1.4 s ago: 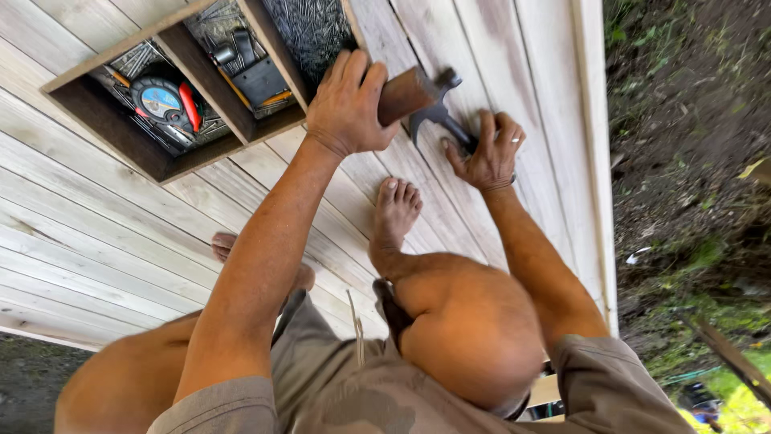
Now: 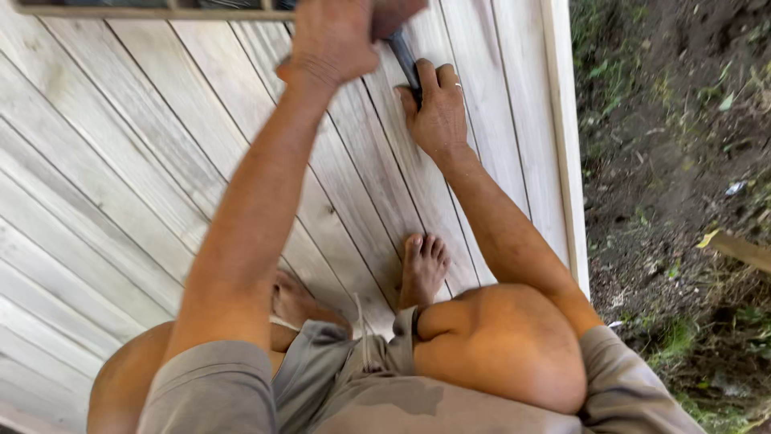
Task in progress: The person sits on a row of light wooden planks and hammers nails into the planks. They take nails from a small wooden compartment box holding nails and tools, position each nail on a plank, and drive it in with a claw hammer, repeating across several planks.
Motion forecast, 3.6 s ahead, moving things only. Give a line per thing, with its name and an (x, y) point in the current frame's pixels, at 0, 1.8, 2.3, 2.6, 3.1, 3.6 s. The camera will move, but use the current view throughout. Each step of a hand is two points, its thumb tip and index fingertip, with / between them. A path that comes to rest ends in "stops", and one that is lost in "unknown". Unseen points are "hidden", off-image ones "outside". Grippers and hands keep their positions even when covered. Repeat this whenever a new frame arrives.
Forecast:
claw hammer: (405, 58) (447, 161) (447, 161) (449, 159) (450, 162) (537, 167)
small steel nail: hidden hidden hidden hidden (458, 105) (517, 84)
right hand: (406, 95)/(422, 73) (423, 172)/(456, 127) (438, 185)/(467, 153) (445, 190)/(461, 167) (446, 202)/(468, 184) (514, 190)/(525, 200)

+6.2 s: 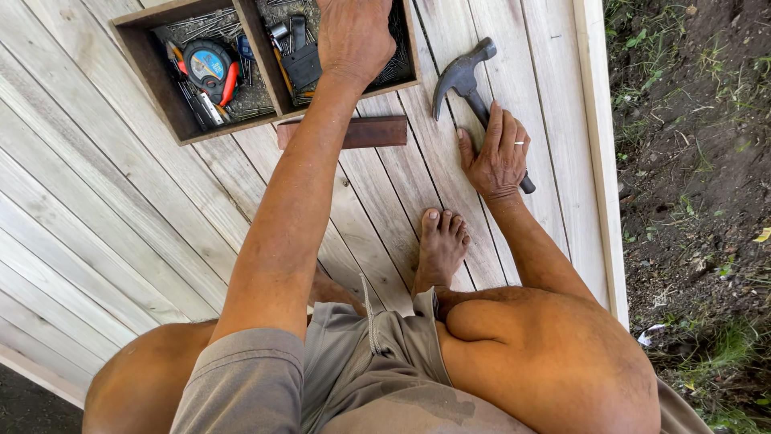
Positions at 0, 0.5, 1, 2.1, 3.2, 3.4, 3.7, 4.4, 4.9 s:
claw hammer: (476, 104) (476, 104) (474, 111) (522, 162) (551, 120) (535, 117) (503, 117) (482, 110) (481, 109)
small steel nail: hidden hidden (343, 8) (499, 62) (498, 65) hidden hidden hidden hidden
right hand: (461, 130)/(498, 103) (463, 131)/(494, 107) (471, 142)/(494, 130) (504, 186)/(516, 197) (532, 135)/(542, 148) (518, 137)/(534, 150) (487, 140)/(507, 153) (479, 132)/(490, 138) (480, 133)/(490, 138)

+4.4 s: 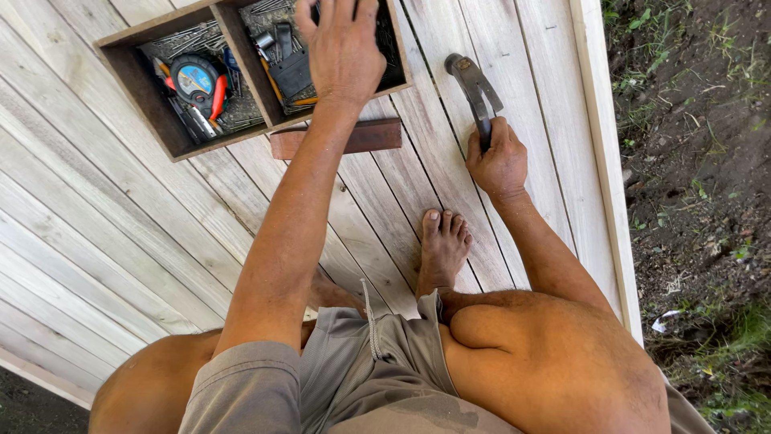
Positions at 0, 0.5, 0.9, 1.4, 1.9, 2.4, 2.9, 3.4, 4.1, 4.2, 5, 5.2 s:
claw hammer: (478, 106) (477, 105) (479, 107) (548, 116) (512, 127) (512, 127) (475, 123) (460, 121) stops
small steel nail: hidden (365, 15) (410, 45) (456, 76) (457, 81) (458, 81) hidden hidden hidden hidden hidden hidden
left hand: (359, 29)/outside (370, 18)/(367, 4) (391, 54)/(399, 34) (456, 81)/(461, 68) (452, 84)/(457, 75) (452, 86)/(456, 76) (419, 93)/(422, 65) (373, 18)/(377, 8) (364, 21)/(366, 14) (360, 29)/(368, 9) (372, 31)/(377, 21) (375, 26)/(373, 19)
right hand: (476, 129)/(488, 135) (477, 129)/(488, 135) (473, 127)/(488, 136) (516, 139)/(530, 157) (491, 150)/(507, 164) (493, 146)/(508, 148) (464, 146)/(486, 161) (459, 142)/(473, 145) (459, 138)/(473, 143) stops

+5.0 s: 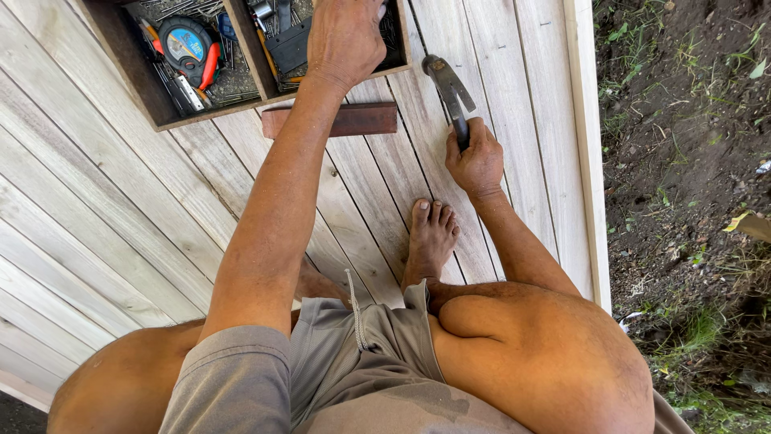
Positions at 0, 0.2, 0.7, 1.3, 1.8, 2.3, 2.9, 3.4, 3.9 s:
claw hammer: (454, 108) (453, 107) (455, 107) (484, 132) (472, 130) (473, 128) (463, 127) (462, 128) (466, 133)
reddish-brown wooden block: (335, 119) (335, 119) (335, 119) (335, 119) (335, 119) (335, 119) (335, 119) (335, 119) (317, 143)
small steel nail: hidden hidden (384, 41) (408, 43) (414, 86) (416, 87) (415, 86) (416, 85) hidden
left hand: (372, 14)/(378, 4) (377, 7)/outside (386, 43)/(389, 39) (404, 54)/(411, 43) (404, 92)/(414, 83) (409, 90)/(413, 83) (403, 92)/(413, 83) (403, 92)/(412, 83) (388, 121)/(387, 93)
right hand: (453, 129)/(465, 134) (453, 128)/(465, 135) (452, 130)/(464, 133) (469, 163)/(481, 173) (458, 159)/(471, 168) (458, 158)/(473, 168) (453, 159)/(469, 169) (452, 154)/(468, 165) (454, 158)/(470, 171)

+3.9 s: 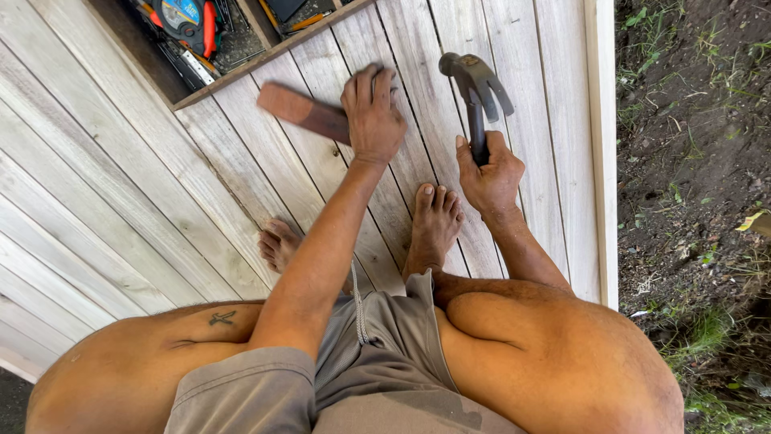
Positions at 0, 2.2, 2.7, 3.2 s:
claw hammer: (475, 113) (431, 111) (482, 114) (443, 125)
reddish-brown wooden block: (318, 117) (366, 169) stops
small steel nail: hidden hidden (369, 77) (384, 83)
right hand: (461, 139)/(477, 154) (438, 131)/(451, 129) (464, 140)/(479, 151) (438, 154)/(456, 161)

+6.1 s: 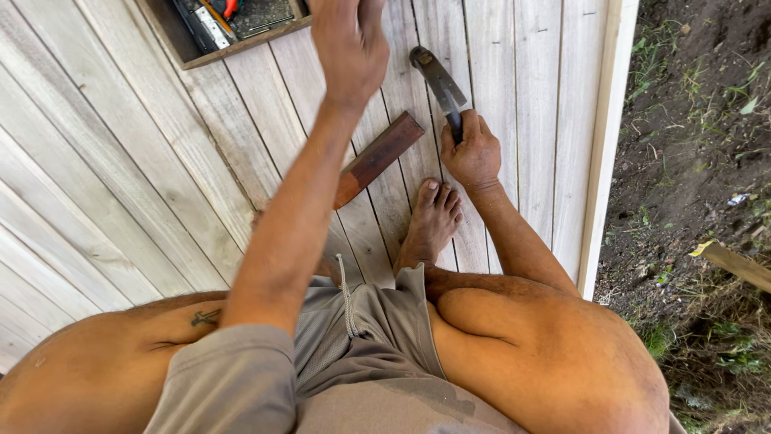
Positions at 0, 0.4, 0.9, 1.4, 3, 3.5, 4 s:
claw hammer: (447, 101) (453, 104) (426, 121) (402, 118) (426, 123) (429, 117) (431, 115)
right hand: (448, 125)/(460, 125) (446, 126)/(463, 137) (421, 150)/(444, 160) (405, 147)/(426, 151) (436, 146)/(450, 146) (437, 143)/(451, 143) (439, 140)/(450, 139)

